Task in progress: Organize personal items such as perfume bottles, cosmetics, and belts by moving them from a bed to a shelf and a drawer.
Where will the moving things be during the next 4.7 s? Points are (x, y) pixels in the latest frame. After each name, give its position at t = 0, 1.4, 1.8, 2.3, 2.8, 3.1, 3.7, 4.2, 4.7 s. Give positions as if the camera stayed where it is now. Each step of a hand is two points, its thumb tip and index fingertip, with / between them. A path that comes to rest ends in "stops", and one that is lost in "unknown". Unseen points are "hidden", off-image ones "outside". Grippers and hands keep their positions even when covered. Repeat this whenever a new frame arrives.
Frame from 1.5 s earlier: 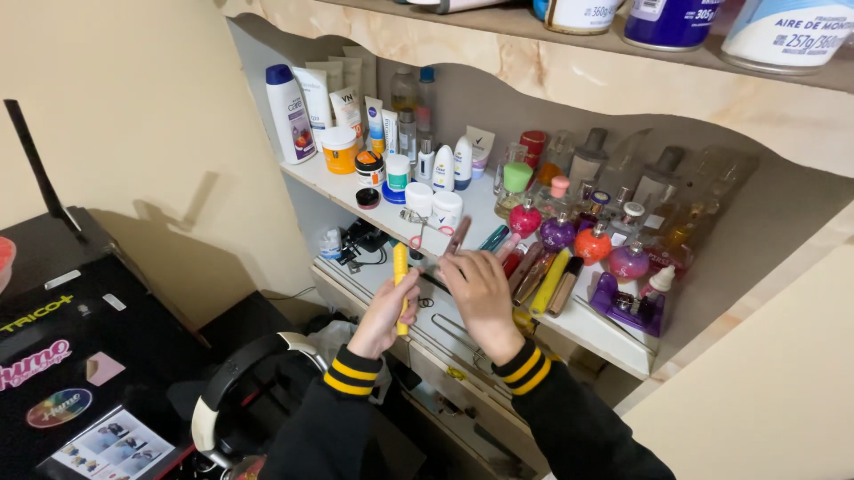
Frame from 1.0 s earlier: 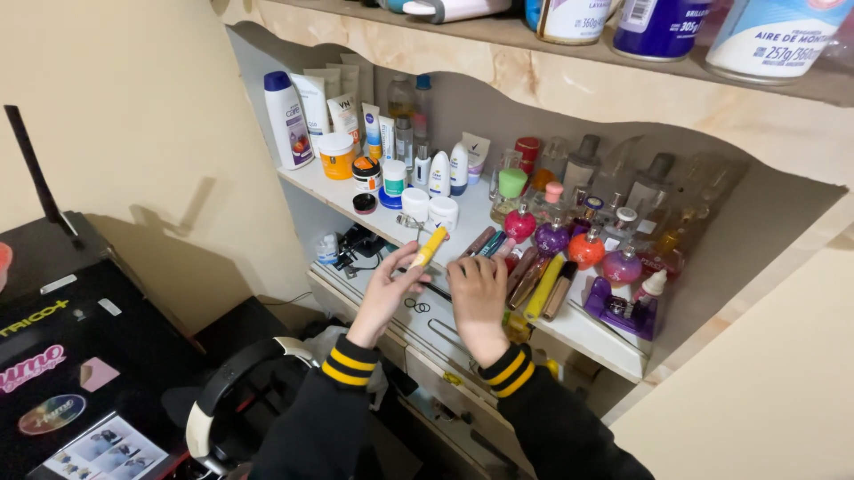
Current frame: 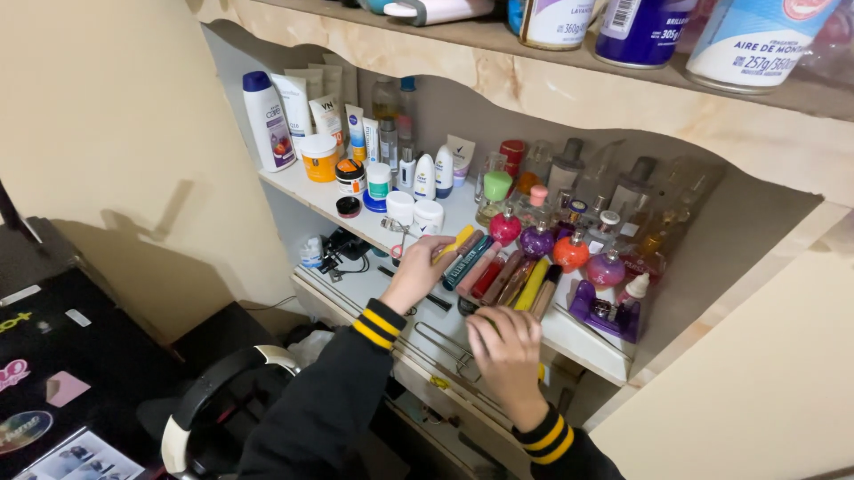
left hand: (454, 254)/(452, 239) (442, 286)/(445, 254) (428, 291)/(426, 273) (381, 443)/(380, 434) outside outside unknown
right hand: (470, 324)/(475, 317) (514, 330)/(528, 313) (493, 375)/(491, 364) (466, 442)/(461, 434) outside outside outside unknown

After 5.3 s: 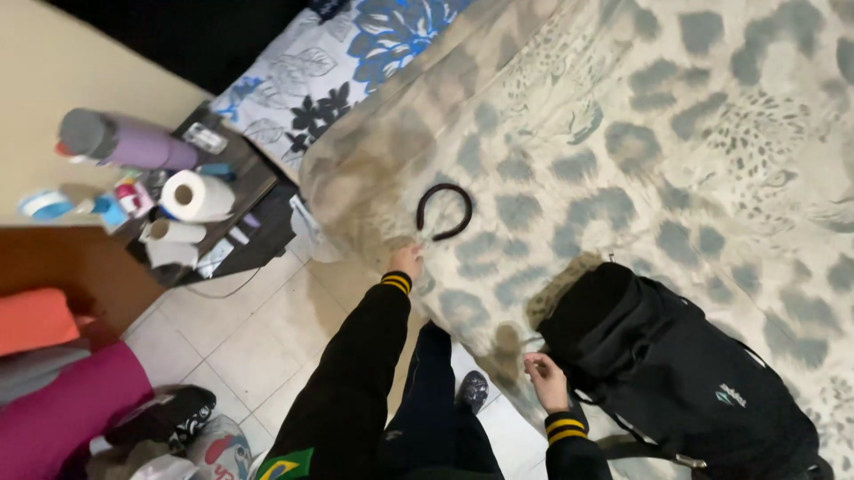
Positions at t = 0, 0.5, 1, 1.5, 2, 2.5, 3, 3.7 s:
dark headband: (444, 208) (453, 207) (521, 224) (678, 447) outside outside outside outside
left hand: (423, 256)/(421, 245) (436, 220)/(423, 225) (483, 226)/(487, 224) (622, 396)/(629, 387) outside outside outside outside
right hand: (526, 360)/(526, 356) (524, 343)/(524, 339) (536, 311)/(536, 301) (638, 464)/(637, 442) outside outside outside outside

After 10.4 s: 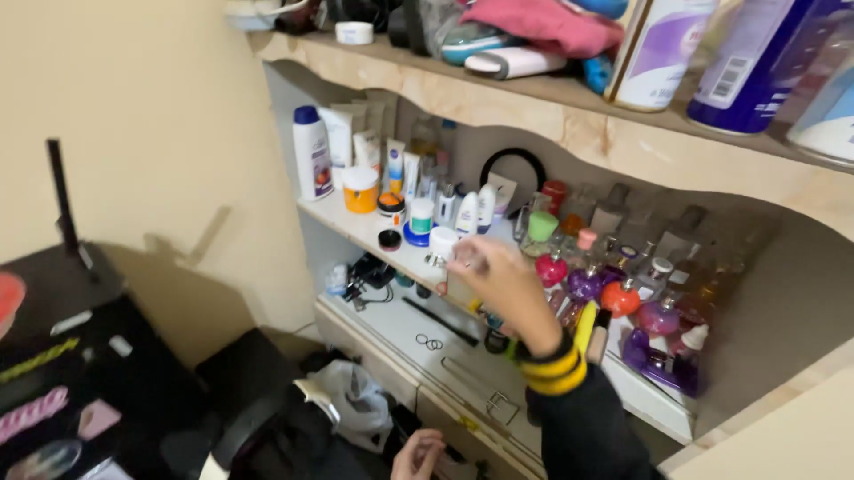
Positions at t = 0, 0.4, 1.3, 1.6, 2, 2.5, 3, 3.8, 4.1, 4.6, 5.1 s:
left hand: (437, 447)/(438, 440) outside unknown
right hand: (455, 263)/(460, 248) (464, 442)/(459, 425) outside outside unknown

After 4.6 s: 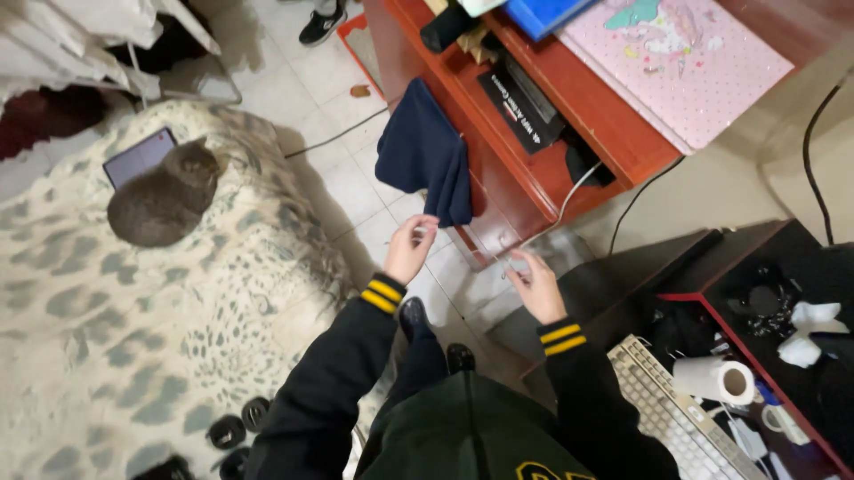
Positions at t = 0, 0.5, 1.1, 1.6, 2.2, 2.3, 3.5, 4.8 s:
red wooden drawer: (475, 167) (475, 167) (461, 149) (430, 135) (419, 175) (424, 178) (411, 153) (411, 153)
navy blue cloth: (424, 155) (424, 155) (427, 164) (404, 173) (367, 204) (367, 207) (362, 197) (375, 202)
white cable: (560, 213) (575, 226) (571, 220) (573, 234) (577, 200) stops
left hand: (433, 228)/(434, 220) (453, 148)/(449, 153) (453, 144)/(441, 146) (413, 170)/(402, 172) (379, 203)/(371, 203) (376, 207)/(369, 206) (373, 208)/(369, 199) (327, 149)/(324, 130)
right hand: (508, 270)/(513, 250) (516, 250)/(520, 249) (530, 234)/(535, 239) (551, 254)/(557, 258) (513, 239)/(524, 234) (469, 231)/(477, 217) (357, 237)/(363, 206) (367, 229)/(381, 194)

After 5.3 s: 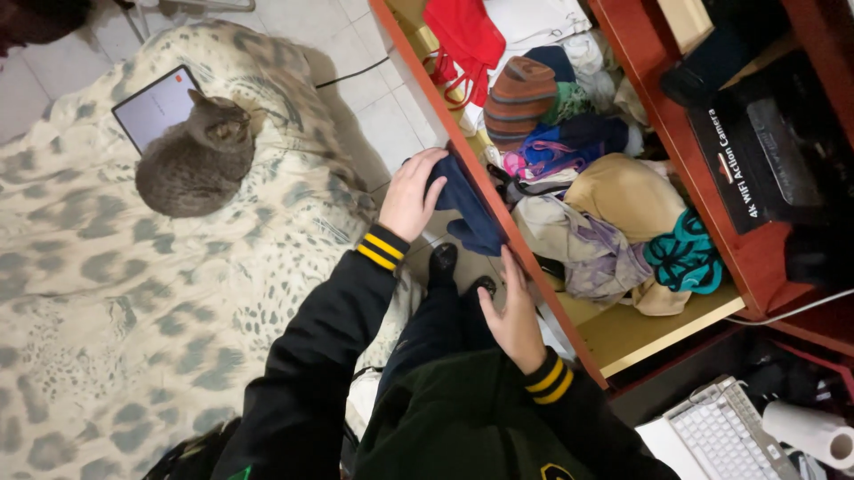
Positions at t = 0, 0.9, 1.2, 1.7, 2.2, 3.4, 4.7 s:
navy blue cloth: (463, 200) (439, 211) (441, 217) (436, 197) (437, 194) (455, 206) (417, 221)
left hand: (444, 182)/(443, 156) (491, 256)/(482, 250) (490, 253)/(485, 243) (481, 253)/(486, 240) (468, 240)/(480, 229) (446, 182)/(440, 154) (373, 263)/(367, 246)
right hand: (480, 290)/(505, 247) (490, 320)/(485, 294) (486, 307)/(487, 271) (472, 288)/(495, 248) (471, 285)/(493, 248) (464, 277)/(499, 245) (392, 282)/(385, 277)

